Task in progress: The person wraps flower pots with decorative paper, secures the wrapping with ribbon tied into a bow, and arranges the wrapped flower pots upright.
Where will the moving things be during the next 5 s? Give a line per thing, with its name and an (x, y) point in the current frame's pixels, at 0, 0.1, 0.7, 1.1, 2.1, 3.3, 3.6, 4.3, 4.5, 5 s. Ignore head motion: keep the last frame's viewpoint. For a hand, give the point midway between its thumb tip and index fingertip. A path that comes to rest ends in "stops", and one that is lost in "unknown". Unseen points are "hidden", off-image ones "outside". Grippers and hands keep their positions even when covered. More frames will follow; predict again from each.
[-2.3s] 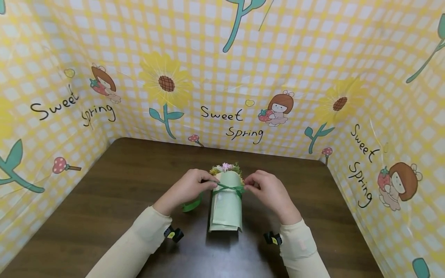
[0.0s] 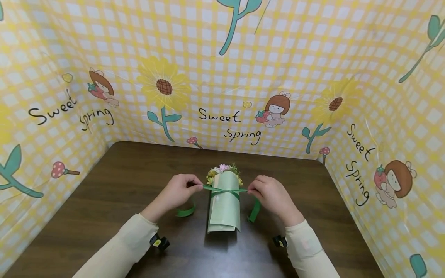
left hand: (196, 187) (196, 188) (193, 189) (191, 190) (207, 184) (217, 194) (212, 192) (204, 197) (207, 196) (212, 187)

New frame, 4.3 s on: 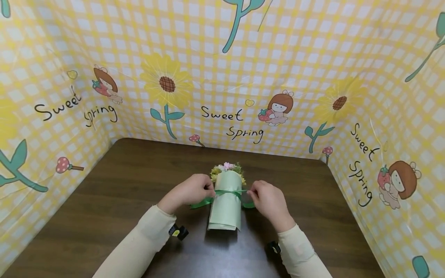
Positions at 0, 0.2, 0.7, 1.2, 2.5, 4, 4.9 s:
left hand: (206, 195) (209, 193) (213, 185) (216, 186) (212, 186) (220, 183) (222, 182)
right hand: (242, 193) (243, 191) (240, 191) (242, 195) (258, 183) (221, 187) (222, 185)

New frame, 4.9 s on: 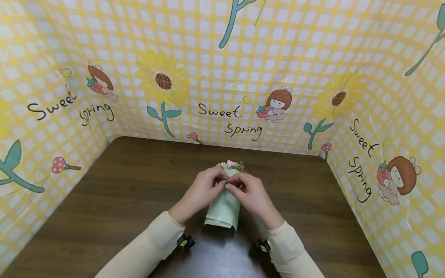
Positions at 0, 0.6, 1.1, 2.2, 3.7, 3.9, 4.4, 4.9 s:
left hand: (220, 181) (211, 176) (210, 179) (216, 181) (217, 185) (220, 184) (224, 182) (223, 180)

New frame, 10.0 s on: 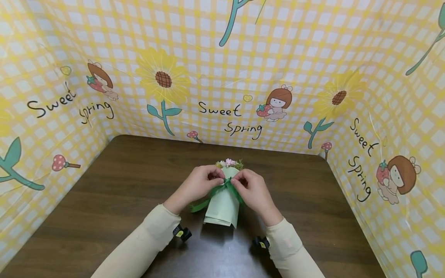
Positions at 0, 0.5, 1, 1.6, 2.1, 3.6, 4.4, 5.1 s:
left hand: (217, 179) (215, 178) (214, 179) (213, 179) (211, 179) (207, 179) stops

